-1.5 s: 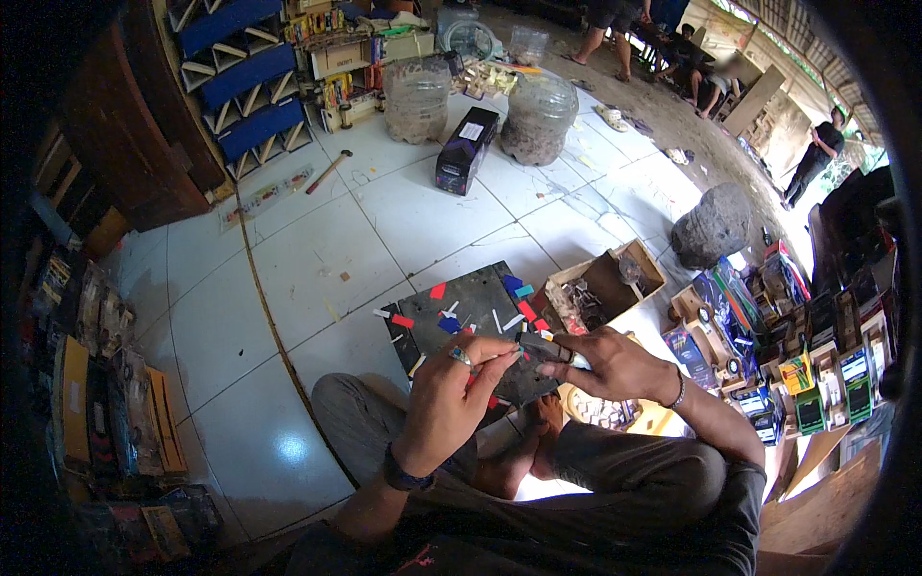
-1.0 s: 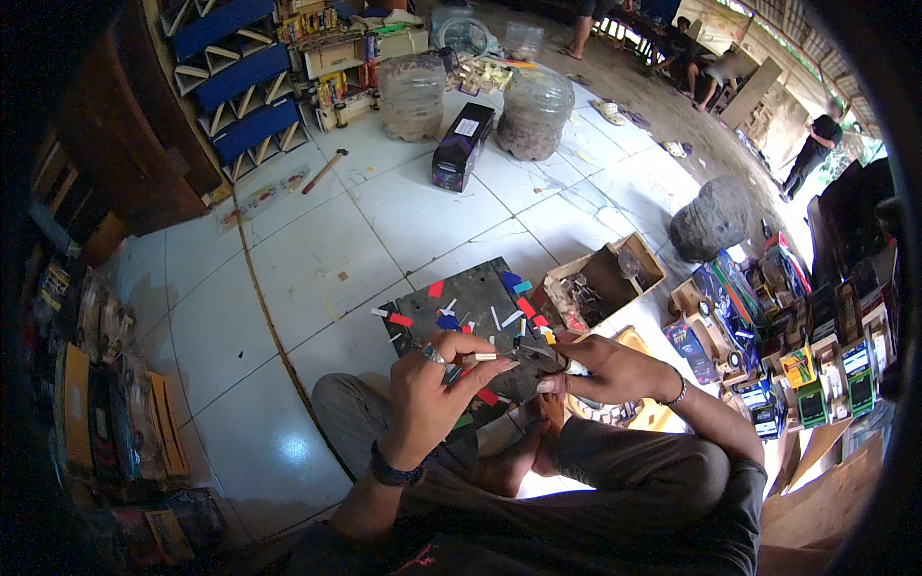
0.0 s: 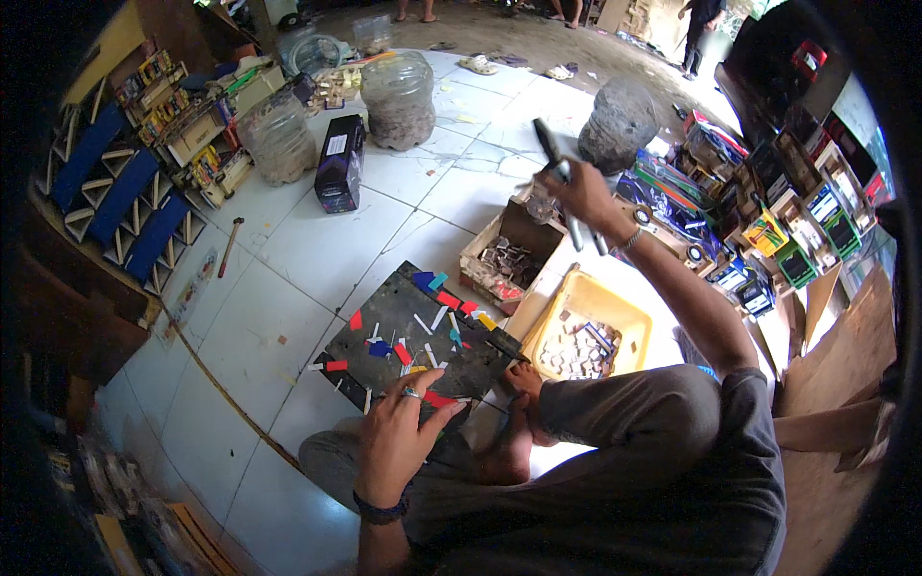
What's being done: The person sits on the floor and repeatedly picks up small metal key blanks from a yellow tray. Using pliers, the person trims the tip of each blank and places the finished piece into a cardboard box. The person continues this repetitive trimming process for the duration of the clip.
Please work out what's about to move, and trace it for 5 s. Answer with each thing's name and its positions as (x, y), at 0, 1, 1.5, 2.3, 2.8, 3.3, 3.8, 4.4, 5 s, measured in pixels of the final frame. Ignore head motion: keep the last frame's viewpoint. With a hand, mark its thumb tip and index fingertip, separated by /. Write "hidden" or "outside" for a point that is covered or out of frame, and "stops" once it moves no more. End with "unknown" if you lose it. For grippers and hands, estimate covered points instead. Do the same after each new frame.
metal cutting pliers: (565, 180) hidden hidden (501, 328) (463, 324) (463, 314) (460, 328) stops
small tan blank piece: hidden hidden hidden (457, 333) (387, 365) (400, 370) stops
left hand: (457, 406)/(436, 370) (458, 430)/(444, 393) (463, 431)/(448, 396) (476, 397)/(439, 348) (403, 380)/(372, 355) (413, 390)/(387, 364) (418, 392)/(392, 363) stops
right hand: (536, 182)/(548, 181) (585, 352)/(592, 345) (579, 355)/(588, 348) (460, 356)/(473, 344) (458, 348)/(445, 328) (488, 322)/(453, 283) (483, 323)/(445, 292) (480, 333)/(446, 293) (485, 335)/(454, 298)

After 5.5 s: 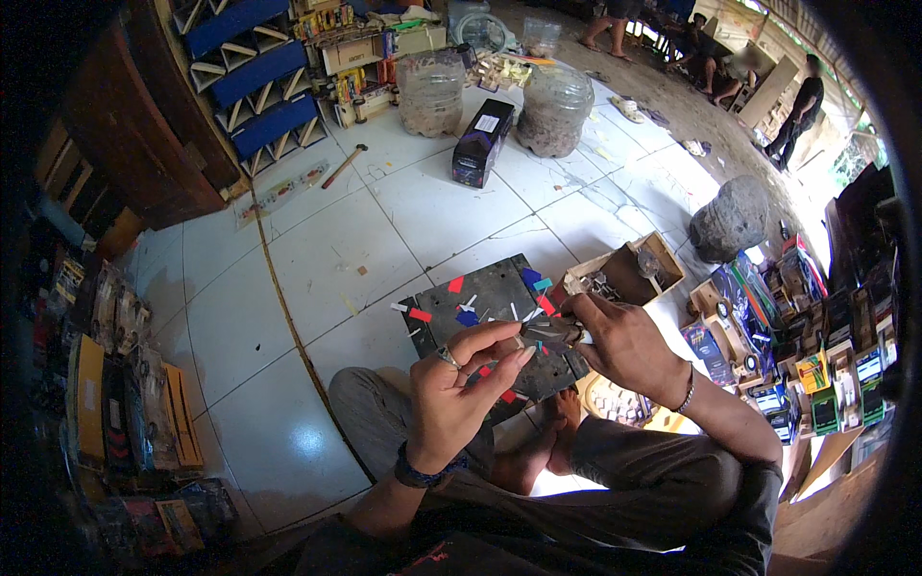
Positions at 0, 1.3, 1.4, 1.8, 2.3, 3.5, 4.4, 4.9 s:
metal cutting pliers: (568, 331) (567, 333) (569, 333) (571, 341) (573, 346) (577, 357) (586, 362) (595, 365)
small tan blank piece: (517, 341) (511, 339) (512, 339) (523, 343) (526, 348) (528, 360) (536, 369) (546, 379)
left hand: (517, 361)/(512, 325) (516, 358)/(507, 320) (516, 358)/(508, 323) (517, 363)/(512, 327) (520, 368)/(516, 330) (524, 377)/(520, 342) (532, 383)/(527, 347) (531, 395)/(531, 363)
right hand: (574, 348)/(569, 291) (570, 350)/(569, 299) (568, 348)/(569, 299) (555, 361)/(568, 324) (558, 371)/(565, 334) (564, 388)/(561, 352) (573, 403)/(566, 364) (574, 390)/(570, 349)

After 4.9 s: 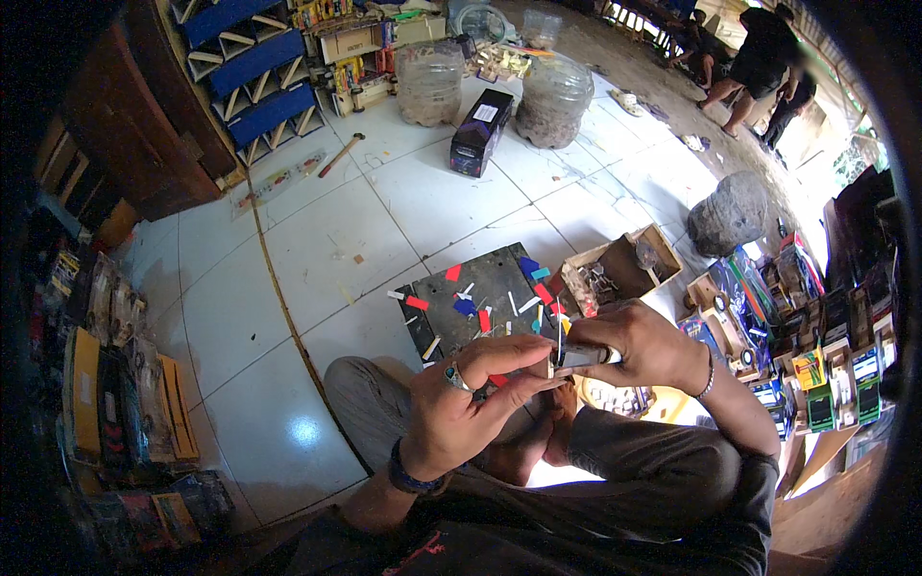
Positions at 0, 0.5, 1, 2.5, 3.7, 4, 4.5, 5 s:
metal cutting pliers: (594, 354) (592, 355) (590, 355) (591, 307) (564, 323) (562, 324) (570, 336) (577, 358)
small tan blank piece: (546, 367) (546, 366) (545, 367) hidden (518, 332) (517, 335) (520, 341) (527, 350)
right hand: (573, 379)/(569, 337) (569, 391)/(561, 348) (565, 383)/(564, 346) (594, 325)/(591, 287) (576, 342)/(573, 293) (568, 343)/(566, 300) (555, 362)/(563, 336) (563, 393)/(571, 376)

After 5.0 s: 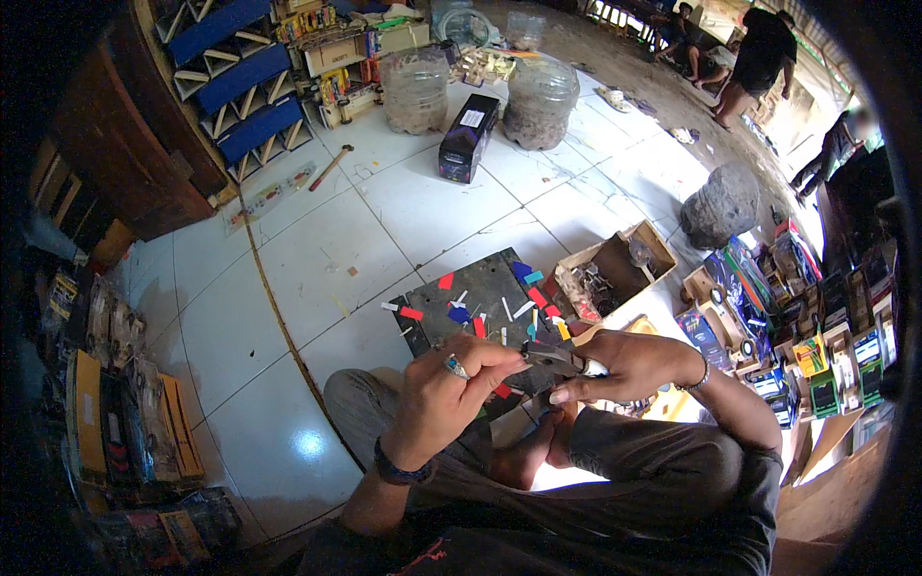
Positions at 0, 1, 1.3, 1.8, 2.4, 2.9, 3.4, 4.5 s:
metal cutting pliers: (572, 361) (555, 325) (609, 279) (683, 293) hidden hidden hidden (584, 347)
left hand: (513, 366)/(507, 357) (531, 383)/(527, 336) (530, 391)/(515, 314) (511, 418)/(504, 354) (508, 430)/(499, 375) (518, 430)/(509, 380) (521, 430)/(511, 380) (522, 361)/(524, 338)
right hand: (559, 397)/(568, 379) (540, 354)/(535, 340) (589, 278)/(593, 282) (664, 284)/(666, 291) (620, 394)/(629, 377) (623, 394)/(632, 379) (621, 397)/(629, 389) (529, 348)/(542, 358)

